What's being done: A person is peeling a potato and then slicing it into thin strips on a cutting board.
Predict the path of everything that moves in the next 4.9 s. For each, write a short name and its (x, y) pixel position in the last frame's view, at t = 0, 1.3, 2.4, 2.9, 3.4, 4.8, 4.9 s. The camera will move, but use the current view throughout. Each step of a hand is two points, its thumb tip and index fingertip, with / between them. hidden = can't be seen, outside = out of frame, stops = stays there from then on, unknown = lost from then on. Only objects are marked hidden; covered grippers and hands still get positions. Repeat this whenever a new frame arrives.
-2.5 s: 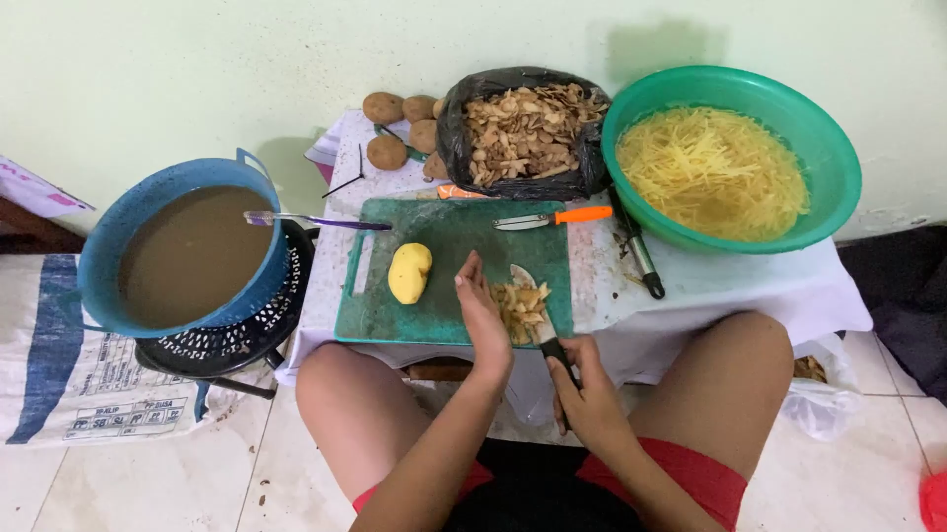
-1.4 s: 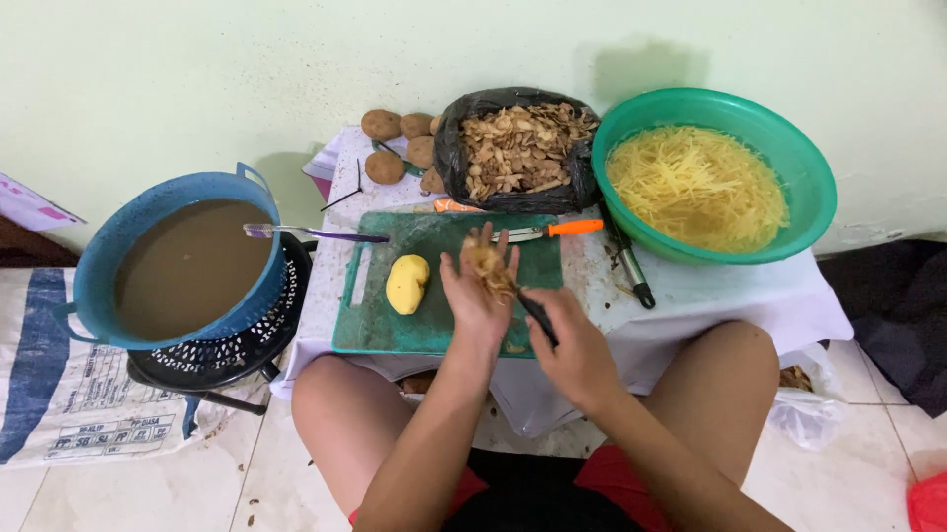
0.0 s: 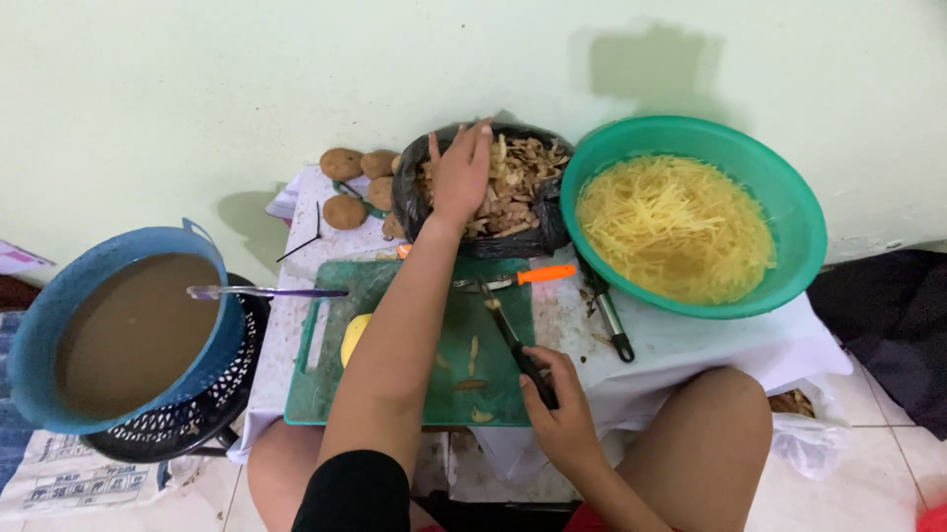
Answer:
black-handled kitchen knife: (515, 344) (510, 265) (524, 236) (524, 230) (541, 243) (503, 389) (502, 390)
few leftover potato peel scraps: (469, 371) (469, 371) (469, 371) (469, 371) (469, 371) (448, 364) (447, 363)
left hand: (489, 133)/(494, 123) (387, 108)/(447, 89) (511, 190)/(489, 164) (460, 151)/(443, 145) (467, 163)/(453, 151) (439, 379)/(437, 351) (432, 377)/(432, 349)
right hand: (524, 384)/(526, 352) (518, 299)/(517, 278) (535, 254)/(540, 238) (536, 253)/(541, 238) (554, 275)/(559, 258) (543, 401)/(538, 381) (544, 402)/(538, 383)

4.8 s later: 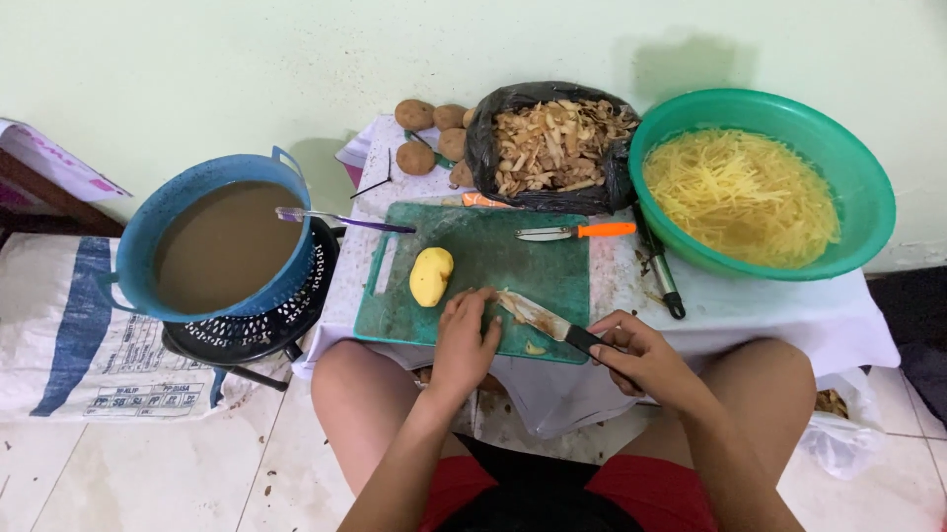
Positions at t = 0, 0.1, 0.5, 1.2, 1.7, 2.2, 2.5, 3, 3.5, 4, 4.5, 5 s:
black-handled kitchen knife: (564, 330) (563, 330) (621, 355) (624, 348) (577, 338) (578, 338) (578, 338) (570, 333) (575, 330) (627, 349) (621, 357) (616, 259)
few leftover potato peel scraps: (511, 303) (510, 302) (554, 316) (558, 325) (531, 322) (531, 321) (531, 321) (522, 315) (517, 309) (561, 334) (556, 346) (566, 212)
left hand: (497, 321)/(497, 294) (491, 317)/(493, 291) (522, 352)/(525, 324) (520, 327)/(517, 321) (514, 310)/(514, 308) (518, 310)/(521, 309) (510, 317)/(510, 309) (499, 320)/(503, 313) (488, 321)/(492, 318) (519, 360)/(513, 342) (524, 350)/(515, 336) (494, 311)/(499, 315)
right hand: (596, 350)/(591, 332) (597, 351)/(592, 333) (663, 388)/(651, 363) (670, 368)/(660, 354) (615, 338)/(620, 338) (772, 347)/(782, 343) (849, 367)/(872, 353) (610, 354)/(607, 336) (611, 350)/(608, 335) (670, 370)/(664, 345) (666, 375)/(659, 352) (651, 303)/(647, 284)

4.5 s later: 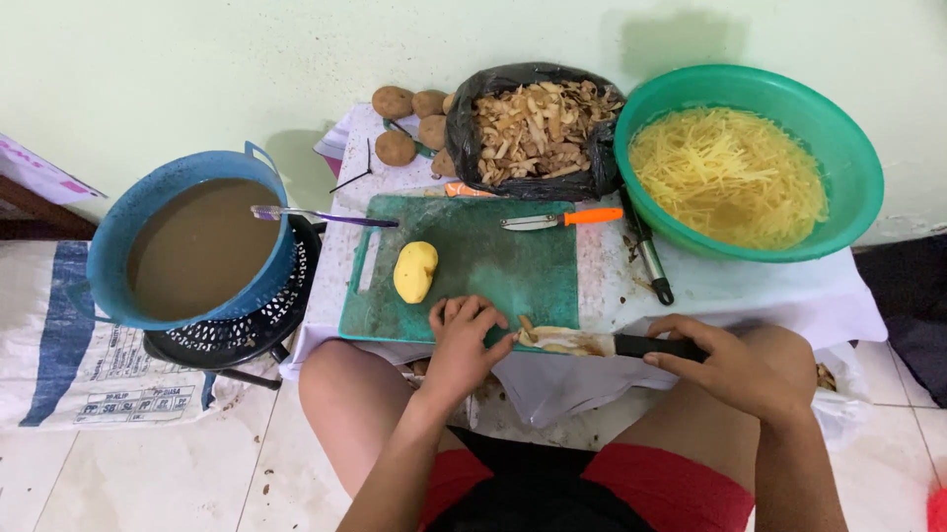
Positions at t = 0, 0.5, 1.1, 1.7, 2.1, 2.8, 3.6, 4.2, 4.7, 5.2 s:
black-handled kitchen knife: (610, 344) (602, 246) (553, 121) (564, 144) (519, 251) (553, 290) (525, 242) (495, 254) (462, 256) (480, 220)
peeled yellow potato: (414, 272) (414, 272) (414, 272) (414, 272) (412, 265) (485, 276) (504, 306) (361, 239) (232, 250) (191, 185)
few leftover potato peel scraps: (545, 335) (550, 199) hidden hidden hidden hidden hidden hidden hidden hidden
left hand: (513, 341)/(502, 327) (480, 303)/(485, 307) (480, 306)/(482, 314) (450, 294)/(450, 279) (434, 291)/(395, 249) (495, 300)/(475, 254) (499, 291)/(516, 264) (329, 221)/(352, 217) (244, 256)/(219, 244) (196, 163)/(165, 162)
right hand: (655, 360)/(648, 337) (639, 289)/(635, 269) (579, 170)/(581, 141) (574, 197)/(588, 177) (545, 295)/(556, 270) (565, 330)/(579, 317) (513, 290)/(519, 267) (513, 268)/(520, 280) (486, 285)/(492, 255) (504, 252)/(505, 241)

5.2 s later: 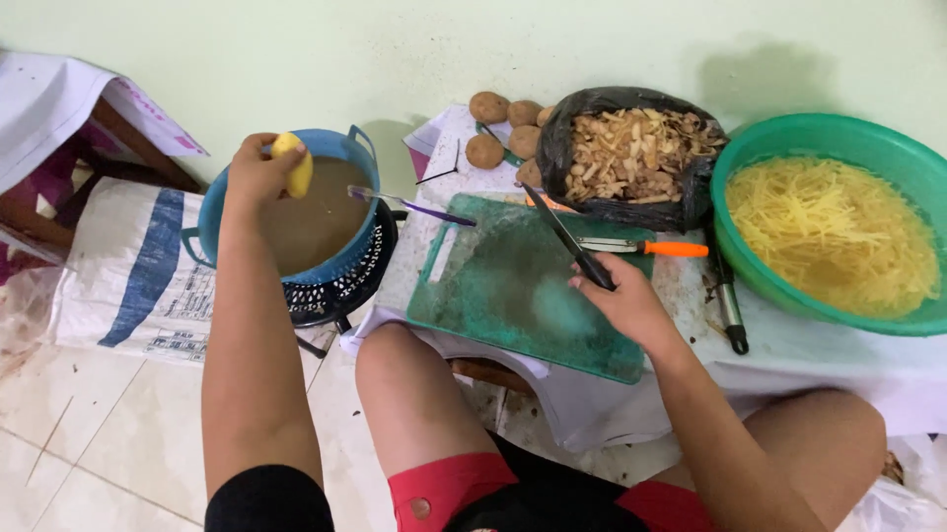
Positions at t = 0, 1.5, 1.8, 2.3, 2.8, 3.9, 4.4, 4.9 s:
black-handled kitchen knife: (571, 245) (590, 301) (619, 318) stops
peeled yellow potato: (293, 164) (515, 258) (520, 275) (541, 286) (553, 299) (557, 294) (560, 294) (565, 294)
orange-handled vegetable peeler: (642, 247) (642, 247) (642, 254) (623, 290) (624, 311) (625, 316) (625, 315) (666, 292)
left hand: (302, 145)/(275, 140) (502, 241)/(509, 233) (505, 255)/(518, 252) (525, 266)/(544, 256) (539, 273)/(561, 264) (544, 266)/(558, 260) (546, 270)/(564, 268) (551, 275)/(574, 254)
right hand: (574, 278)/(577, 267) (579, 339)/(583, 313) (655, 271)/(655, 241) (618, 309)/(613, 306) (609, 322)/(610, 320) (612, 331)/(609, 334) (612, 326)/(609, 328) (658, 309)/(647, 316)

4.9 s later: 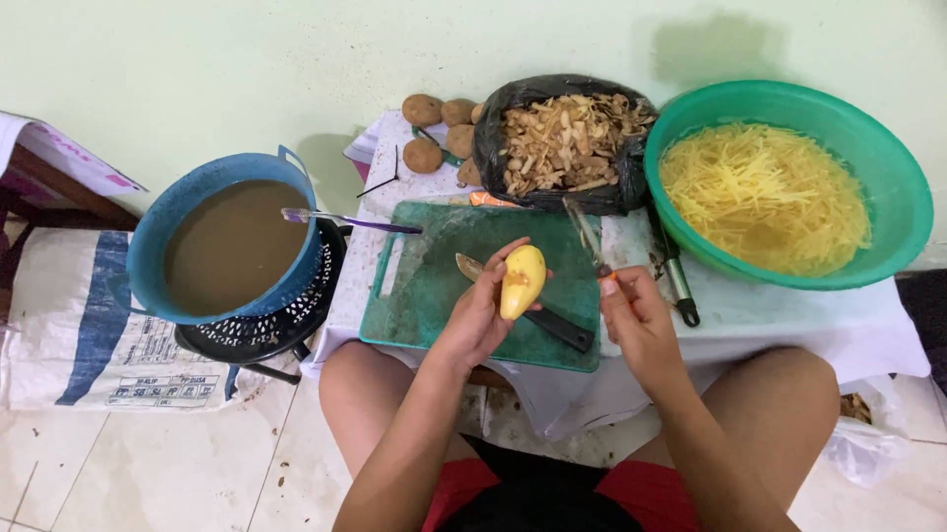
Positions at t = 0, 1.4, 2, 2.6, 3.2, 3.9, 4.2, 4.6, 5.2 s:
peeled yellow potato: (521, 281) (546, 290) (531, 267) (541, 272) (463, 265) (447, 280) stops
orange-handled vegetable peeler: (602, 267) (622, 261) (581, 303) (617, 262) (576, 283) (573, 294) (567, 291) (579, 228) (569, 101)
left hand: (503, 264)/(526, 239) (539, 259)/(553, 263) (513, 238)/(536, 234) (523, 243)/(543, 242) (462, 247)/(456, 234) (412, 264)/(430, 246) (412, 269)/(428, 250) stops
right hand: (612, 282)/(602, 291) (624, 270)/(628, 280) (584, 313)/(586, 323) (618, 271)/(624, 281) (570, 318)/(583, 286) (573, 318)/(588, 307) (572, 317)/(583, 304) (580, 259)/(589, 254) (569, 122)/(573, 114)

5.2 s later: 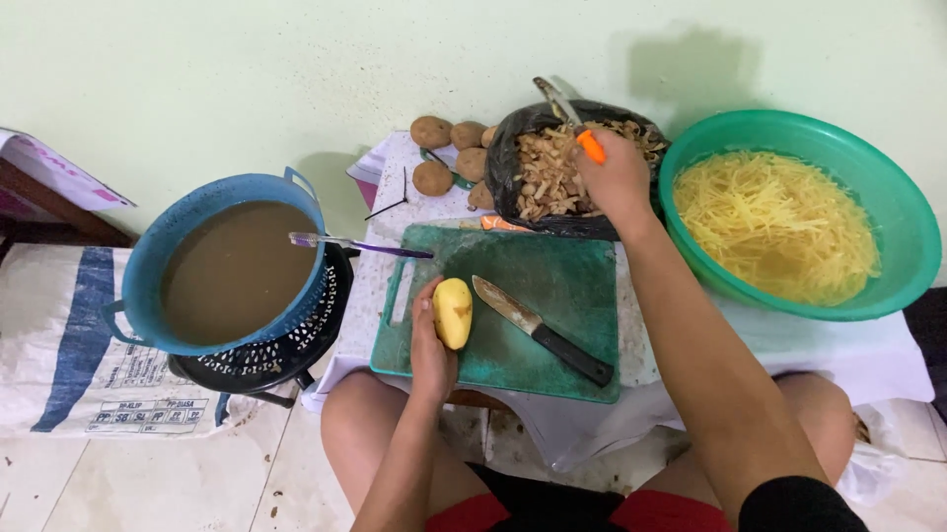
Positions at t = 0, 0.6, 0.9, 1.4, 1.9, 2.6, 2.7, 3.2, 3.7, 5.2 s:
black-handled kitchen knife: (539, 330) (539, 330) (539, 330) (539, 330) (533, 332) (608, 323) (607, 326) (594, 346) (611, 358) (602, 356)
peeled yellow potato: (453, 312) (453, 311) (451, 311) (463, 306) (476, 315) (534, 305) (531, 306) (542, 315) (555, 324) (554, 327)
orange-handled vegetable peeler: (580, 132) (589, 161) (614, 165) (597, 278) (603, 286) stops
left hand: (421, 299)/(437, 277) (421, 297)/(436, 275) (422, 298)/(437, 276) (458, 310)/(444, 275) (492, 337)/(461, 284) (545, 326)/(531, 271) (536, 325)/(519, 270) (546, 331)/(544, 300) (552, 342)/(549, 312) (623, 179)/(628, 135)
right hand: (579, 151)/(581, 143) (603, 182)/(604, 162) (629, 184)/(632, 164) (606, 298)/(613, 283) (545, 361)/(555, 331) (617, 347)/(613, 347) (613, 349)/(604, 347) (597, 384)/(599, 372) (617, 397)/(621, 366) (612, 379)/(605, 377)

